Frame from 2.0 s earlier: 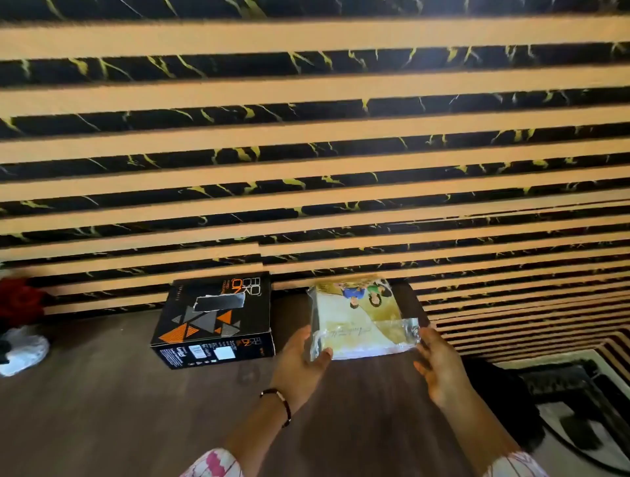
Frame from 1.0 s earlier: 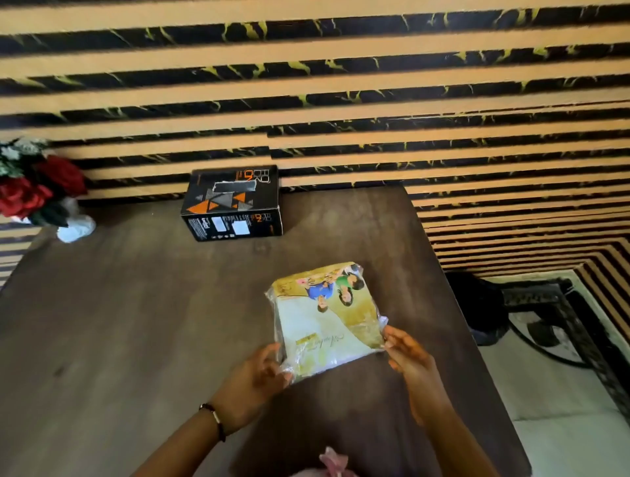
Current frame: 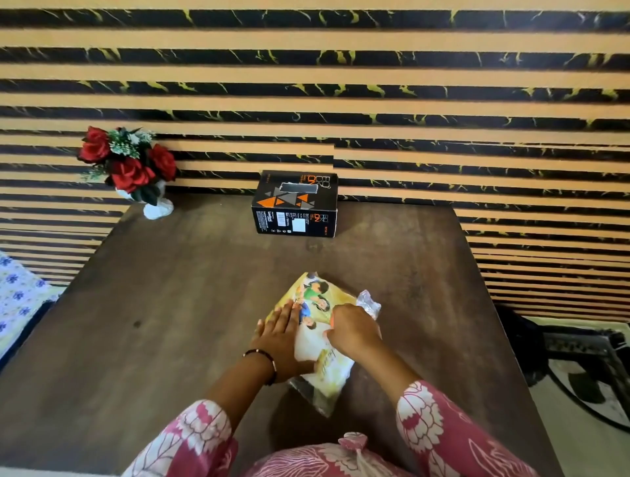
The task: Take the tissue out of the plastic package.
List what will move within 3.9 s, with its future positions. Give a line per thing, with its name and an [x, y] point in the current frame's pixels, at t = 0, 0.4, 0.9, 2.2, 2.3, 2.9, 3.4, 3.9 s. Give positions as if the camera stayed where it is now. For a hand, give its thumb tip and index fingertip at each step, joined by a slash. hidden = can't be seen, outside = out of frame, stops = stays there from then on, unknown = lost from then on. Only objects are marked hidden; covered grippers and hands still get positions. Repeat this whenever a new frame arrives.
clear and yellow printed plastic package: [317, 339] [292, 351] [270, 350] [284, 352] [283, 352] [280, 353] [287, 354] [281, 355]
left hand: [318, 361]/[294, 301] [316, 372]/[296, 306] [284, 378]/[275, 305] [281, 378]/[273, 304] [281, 382]/[272, 303] [277, 379]/[271, 304] [275, 379]/[273, 305] [269, 380]/[273, 305]
right hand: [328, 327]/[337, 320] [302, 332]/[297, 332] [294, 341]/[285, 328] [386, 330]/[379, 311] [351, 325]/[350, 318] [346, 329]/[340, 333] [360, 354]/[352, 344] [302, 369]/[311, 371]

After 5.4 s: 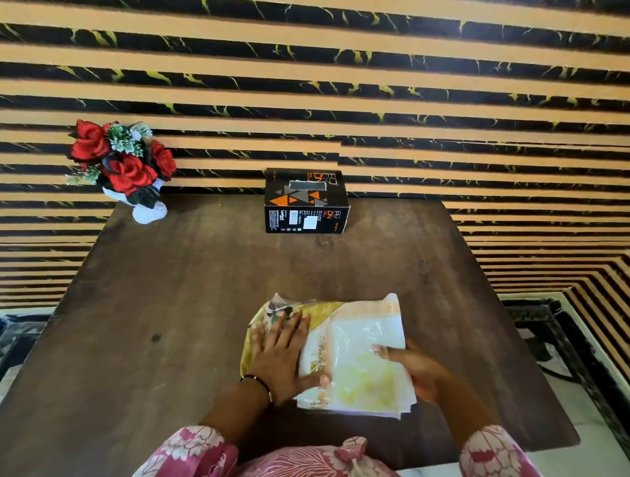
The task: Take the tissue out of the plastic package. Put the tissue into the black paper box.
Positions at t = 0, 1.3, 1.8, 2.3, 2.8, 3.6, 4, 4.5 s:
clear and yellow printed plastic package: [320, 354] [280, 350] [258, 346] [253, 353] [161, 361] [146, 352] stops
stack of white tissues with orange border: [362, 356] [442, 333] [432, 331] [449, 331] stops
black paper box with orange and gray triangles: [305, 201] [305, 201] [305, 201] [305, 201] [305, 201] [305, 196] [306, 223] [309, 292]
left hand: [329, 374]/[301, 310] [342, 341]/[311, 328] [343, 363]/[317, 330] [291, 368]/[270, 332] [173, 360]/[151, 341] [284, 210]/[274, 199] [284, 248]/[270, 230] [265, 315]/[245, 295]
right hand: [368, 352]/[363, 343] [466, 352]/[457, 338] [448, 358]/[437, 372] [342, 367]/[339, 368] [229, 342]/[219, 327] [333, 209]/[346, 201] [338, 244]/[354, 227] [373, 316]/[369, 298]

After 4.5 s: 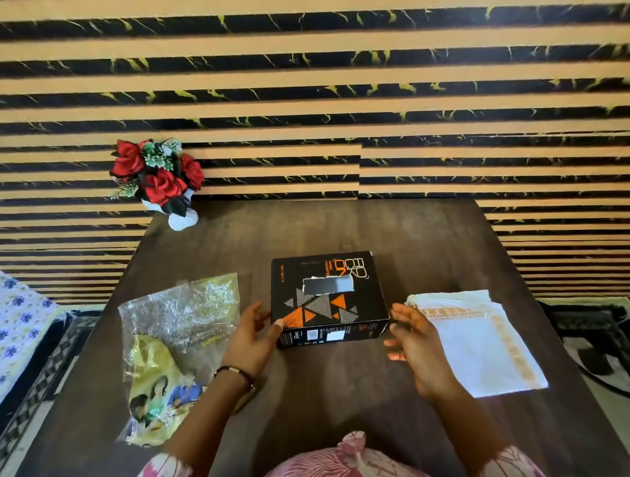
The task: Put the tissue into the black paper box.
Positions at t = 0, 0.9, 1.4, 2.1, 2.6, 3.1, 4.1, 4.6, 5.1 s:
black paper box with orange and gray triangles: [328, 298] [322, 330] [320, 332] [315, 334] [316, 334] [311, 337] [296, 324] stops
left hand: [282, 320]/[264, 301] [362, 319]/[347, 280] [359, 319]/[345, 280] [353, 323]/[339, 282] [353, 322]/[339, 283] [350, 322]/[336, 283] [334, 311]/[322, 274] [334, 308]/[320, 273] [355, 375]/[344, 293]
right hand: [392, 324]/[389, 305] [379, 297]/[368, 274] [396, 316]/[401, 324] [376, 308]/[365, 285] [373, 310]/[365, 293] [406, 324]/[398, 296] [410, 344]/[405, 307] [382, 374]/[374, 364] [362, 374]/[351, 379]

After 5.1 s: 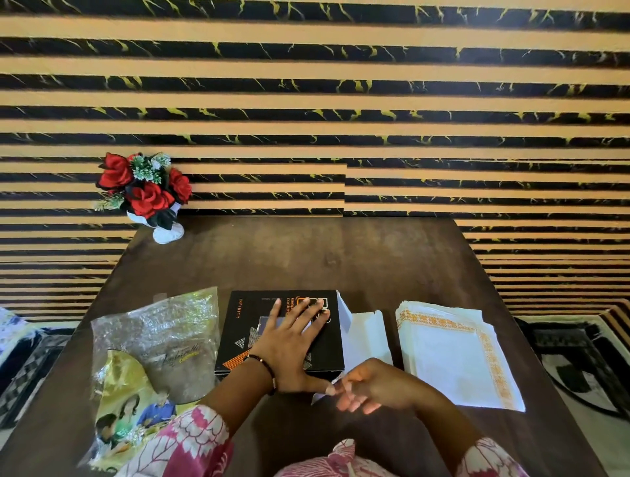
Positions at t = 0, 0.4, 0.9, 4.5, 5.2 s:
stack of white tissues with orange border: [457, 354] [457, 354] [457, 354] [438, 327] [435, 324]
black paper box with orange and gray triangles: [281, 339] [280, 339] [280, 337] [305, 337] [305, 337]
left hand: [337, 388]/[328, 306] [335, 383]/[328, 306] [333, 374]/[327, 307] [386, 281]/[426, 293] [410, 329]/[405, 294]
right hand: [344, 388]/[334, 394] [346, 314]/[342, 314] [331, 304]/[325, 296] [470, 332]/[448, 326] [476, 344]/[451, 321]

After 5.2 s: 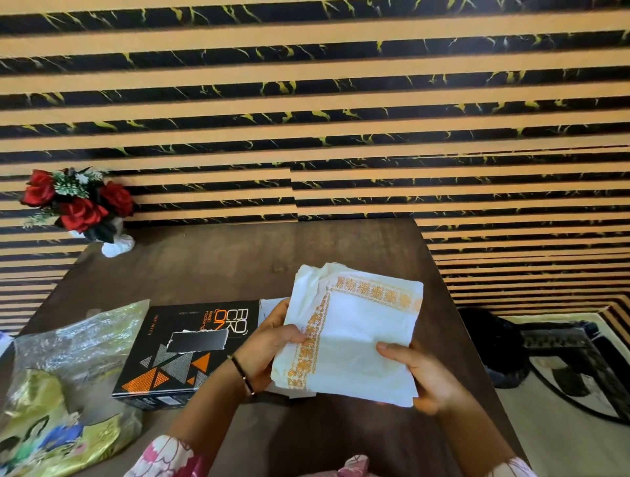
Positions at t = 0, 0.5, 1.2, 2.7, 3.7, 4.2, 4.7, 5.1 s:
stack of white tissues with orange border: [349, 334] [321, 362] [314, 360] [306, 353] [306, 363] stops
black paper box with orange and gray triangles: [192, 352] [186, 354] [183, 357] [185, 363] stops
left hand: [310, 342]/[316, 303] [249, 337]/[238, 308] [246, 347]/[240, 308] [245, 352]/[240, 311] [253, 320]/[244, 314] [266, 378]/[244, 306] [248, 367]/[244, 308] [261, 343]/[247, 309]
right hand: [372, 356]/[364, 331] [351, 342]/[335, 346] [336, 372]/[334, 355] [329, 337]/[321, 344] [314, 374]/[314, 343] [314, 377]/[320, 344] [295, 382]/[335, 317] [325, 353]/[325, 336]

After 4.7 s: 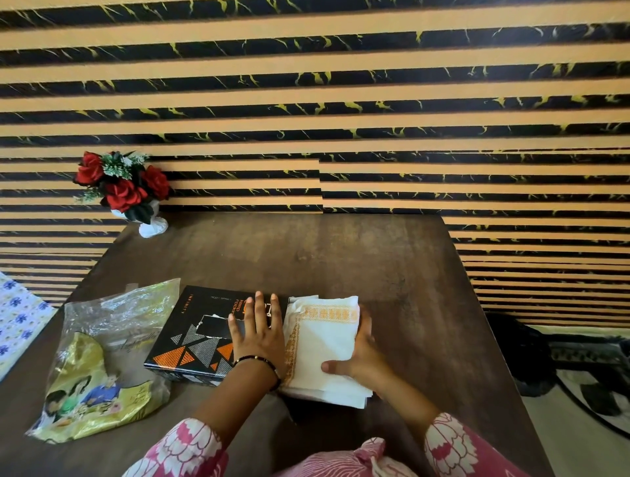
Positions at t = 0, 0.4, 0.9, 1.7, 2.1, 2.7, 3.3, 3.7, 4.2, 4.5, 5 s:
stack of white tissues with orange border: [321, 349] [324, 348] [321, 364] [309, 348] [313, 349] [323, 355] hidden hidden hidden hidden hidden
black paper box with orange and gray triangles: [218, 338] [219, 337] [219, 338] [219, 337] [220, 339] [236, 352] [238, 352] stops
left hand: [271, 347]/[270, 291] [286, 324]/[273, 292] [276, 323]/[272, 297] [276, 323]/[272, 296] [280, 325]/[273, 296] [297, 340]/[289, 303] [301, 342]/[294, 304] [306, 337]/[294, 305] [306, 337]/[294, 304] [308, 337]/[294, 303] [309, 344]/[311, 313]
right hand: [316, 365]/[357, 307] [346, 341]/[346, 324] [342, 364]/[329, 334] [326, 344]/[339, 306] [342, 350]/[343, 338] [342, 356]/[346, 351] [328, 369]/[309, 365] [317, 373]/[298, 368] [338, 333]/[332, 308] [327, 353]/[315, 327] [332, 369]/[316, 322]

